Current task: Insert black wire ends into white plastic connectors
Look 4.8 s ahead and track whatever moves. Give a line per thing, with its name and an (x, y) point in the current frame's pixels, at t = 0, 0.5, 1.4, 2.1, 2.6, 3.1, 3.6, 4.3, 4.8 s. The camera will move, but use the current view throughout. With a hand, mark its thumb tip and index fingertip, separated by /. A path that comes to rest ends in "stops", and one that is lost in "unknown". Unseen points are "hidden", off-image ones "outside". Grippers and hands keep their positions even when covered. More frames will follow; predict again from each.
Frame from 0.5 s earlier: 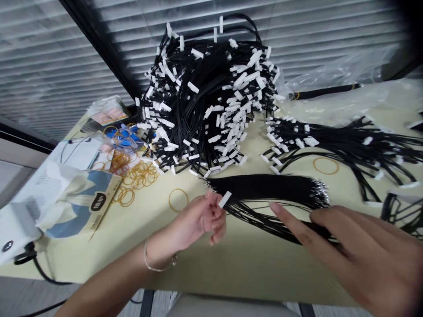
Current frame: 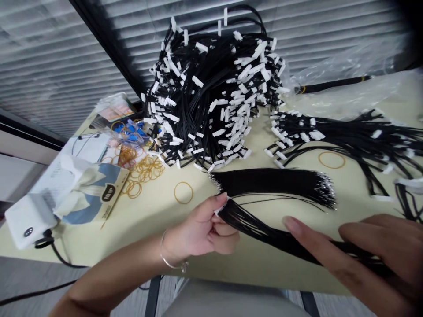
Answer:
black wire harness with wide white connector: (281, 240) (285, 242) (272, 237) (267, 237) (267, 237) (268, 229) (235, 196) (231, 194) (231, 194)
single black wire: hidden hidden hidden hidden (221, 195) (226, 186) (238, 200) (237, 198) (235, 196)
left hand: (230, 196)/(213, 221) (241, 208)/(226, 231) (252, 239)/(234, 247) (253, 243)/(234, 249) (252, 244)/(233, 249) (240, 214)/(228, 233) (219, 183)/(217, 201) (221, 185)/(219, 202) (223, 185)/(219, 201)

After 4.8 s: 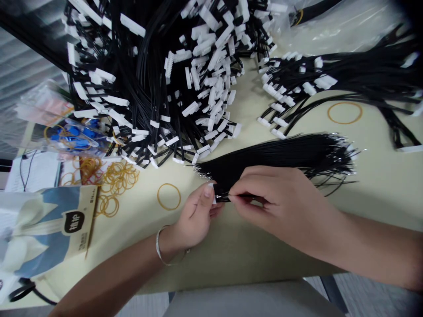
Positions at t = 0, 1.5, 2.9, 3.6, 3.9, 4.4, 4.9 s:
black wire harness with wide white connector: (223, 193) (220, 193) (219, 190) (255, 220) (249, 216) (219, 192) (216, 194)
single black wire: hidden hidden hidden hidden (217, 173) (225, 196) (220, 197)
left hand: (210, 186)/(211, 202) (208, 184)/(214, 201) (209, 183)/(211, 203) (224, 217)/(216, 234) (221, 212)/(215, 231) (202, 182)/(207, 205) (205, 188)/(212, 207)
right hand: (239, 195)/(234, 205) (228, 192)/(229, 200) (229, 196)/(229, 199) (220, 172)/(221, 174) (217, 170)/(221, 175) (233, 193)/(238, 203) (226, 195)/(229, 205)

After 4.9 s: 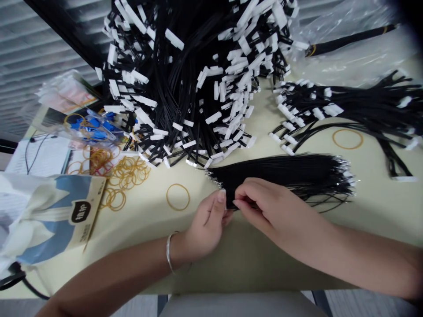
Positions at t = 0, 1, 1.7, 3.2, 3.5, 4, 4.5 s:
black wire harness with wide white connector: (231, 199) (267, 209) (271, 222) (233, 197) (232, 197) (232, 198) (231, 200)
single black wire: hidden hidden (232, 180) (239, 195) (239, 195) (236, 195) (233, 197)
left hand: (223, 192)/(224, 212) (223, 190)/(219, 213) (232, 210)/(231, 230) (218, 187)/(217, 209) (219, 186)/(216, 208) (221, 188)/(217, 209) (220, 192)/(220, 211)
right hand: (241, 202)/(243, 211) (233, 175)/(233, 181) (233, 178)/(234, 182) (246, 196)/(250, 207) (245, 197)/(250, 206) (244, 196)/(245, 205) (237, 196)/(238, 205)

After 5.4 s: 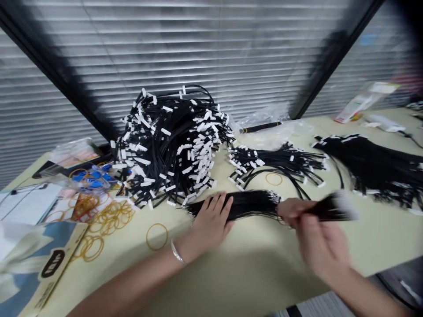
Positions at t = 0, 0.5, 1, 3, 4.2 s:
black wire harness with wide white connector: (324, 210) (382, 224) (261, 230) (275, 139) (275, 139)
left hand: (236, 220)/(233, 197) (236, 220)/(234, 197) (226, 206)/(214, 237) (196, 216)/(200, 218) (219, 259)/(213, 270)
right hand: (301, 209)/(290, 217) outside/(407, 210) (259, 256)/(255, 263) unknown

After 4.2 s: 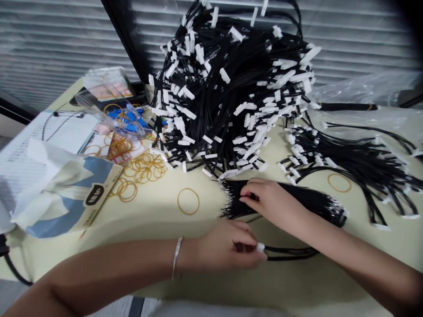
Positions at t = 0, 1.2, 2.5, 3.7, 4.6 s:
black cable with small white connectors: (297, 254) (298, 248) (252, 216) (252, 219) (272, 224)
single black wire: hidden (246, 195) (256, 212) (253, 214) hidden
left hand: (267, 258)/(255, 265) (257, 241)/(257, 239) (250, 214)/(251, 211) (249, 218)/(248, 214) (250, 220)/(252, 220)
right hand: (244, 197)/(244, 200) (245, 193)/(245, 196) (262, 214)/(260, 219) (258, 213)/(256, 219) (250, 196)/(250, 201)

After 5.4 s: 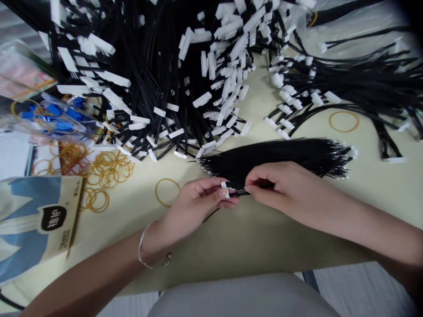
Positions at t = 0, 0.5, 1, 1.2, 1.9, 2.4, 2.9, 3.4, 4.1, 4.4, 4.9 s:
single black wire: (245, 188) (246, 189) (244, 188) (243, 189) (242, 191) (239, 191) (237, 190) (240, 192) (238, 192) stops
right hand: (254, 189)/(253, 199) (253, 189)/(253, 198) (251, 191)/(249, 198) (249, 190)/(248, 198) (250, 192)/(247, 197) (245, 192)/(242, 198) (244, 190)/(241, 196) (248, 193)/(244, 198) (244, 192)/(241, 197) (241, 191)/(240, 196) (241, 193)/(238, 199)

